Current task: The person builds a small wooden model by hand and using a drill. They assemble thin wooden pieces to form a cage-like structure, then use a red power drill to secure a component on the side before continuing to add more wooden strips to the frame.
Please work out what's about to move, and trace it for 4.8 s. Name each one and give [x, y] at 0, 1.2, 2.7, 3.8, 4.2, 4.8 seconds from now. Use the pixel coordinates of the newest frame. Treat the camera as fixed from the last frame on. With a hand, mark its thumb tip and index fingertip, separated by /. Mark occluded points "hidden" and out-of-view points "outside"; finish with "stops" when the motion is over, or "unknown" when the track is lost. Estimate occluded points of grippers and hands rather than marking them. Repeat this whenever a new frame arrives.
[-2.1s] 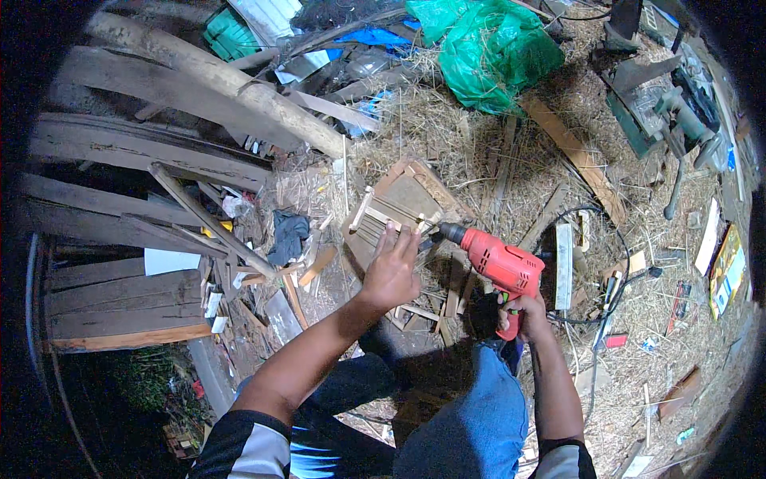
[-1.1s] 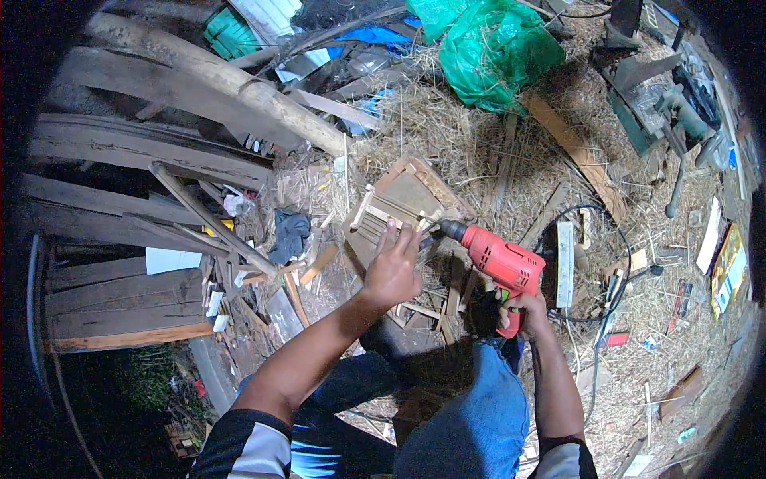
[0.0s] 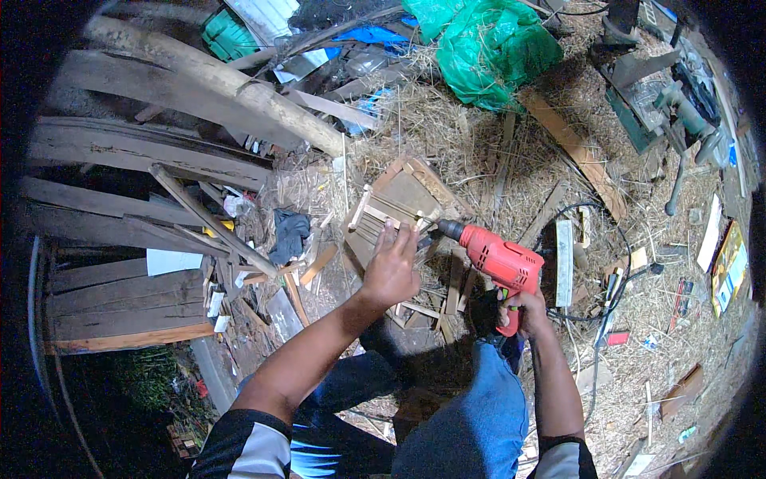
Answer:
red power drill: [500, 257] [503, 255] [501, 255] [505, 255] [524, 263] [556, 280]
right hand: [513, 302]/[502, 286] [515, 299]/[505, 284] [514, 299]/[504, 286] [515, 300]/[505, 286] [532, 310]/[518, 290] [560, 331]/[543, 309]

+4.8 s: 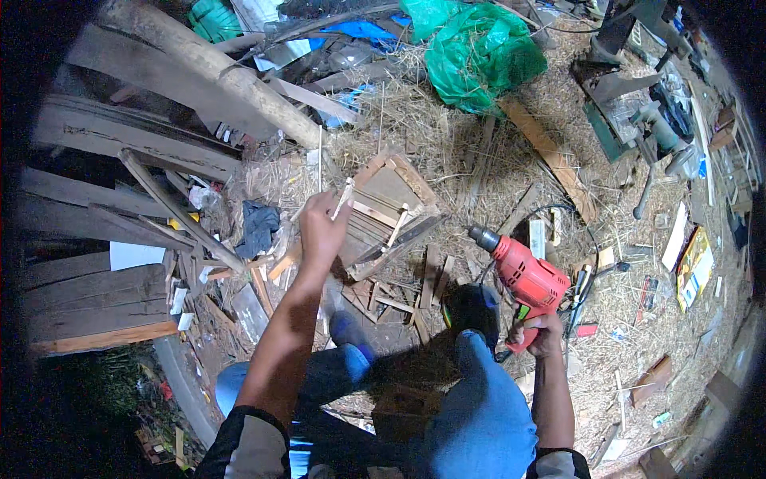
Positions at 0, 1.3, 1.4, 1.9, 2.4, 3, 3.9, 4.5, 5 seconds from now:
red power drill: [529, 275] [562, 269] [563, 269] [566, 274] [532, 261] [487, 238] [454, 293] stops
small wooden cage frame: [372, 214] [385, 207] [386, 207] [383, 204] [383, 204] [352, 200] [207, 330] [217, 393] [208, 351]
left hand: [351, 203]/[335, 193] [355, 199]/[347, 196] [357, 197]/[348, 193] [378, 194]/[372, 175] [379, 193]/[371, 178] [355, 192]/[348, 171] [211, 327]/[174, 312] [185, 363]/[183, 322] [165, 310]/[201, 278]
right hand: [536, 322]/[518, 302] [556, 328]/[541, 304] [559, 329]/[544, 304] [557, 338]/[554, 300] [533, 317]/[538, 297] [506, 262]/[512, 247] [233, 397]/[195, 366] [168, 374]/[175, 339] [117, 324]/[157, 298]

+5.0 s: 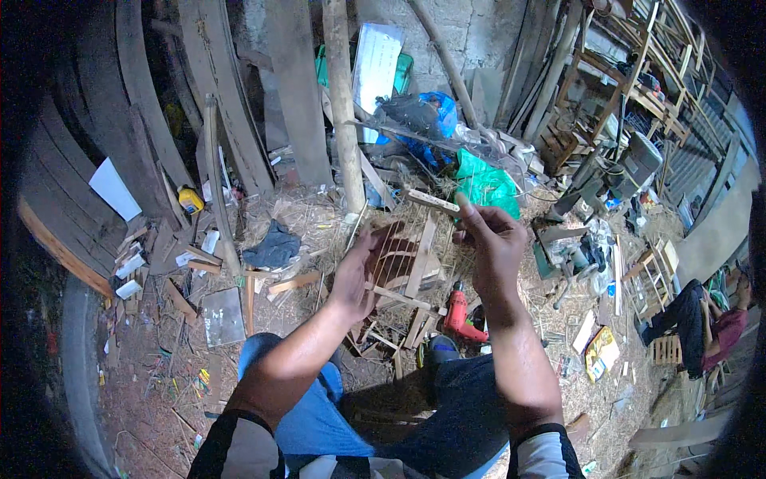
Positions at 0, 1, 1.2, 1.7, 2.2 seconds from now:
small wooden cage frame: [416, 254] [402, 214] [404, 218] [401, 218] [395, 213]
left hand: [359, 227]/[400, 226] [359, 254]/[413, 226] [388, 240]/[407, 224] [384, 235]/[397, 235] [380, 231]/[397, 236]

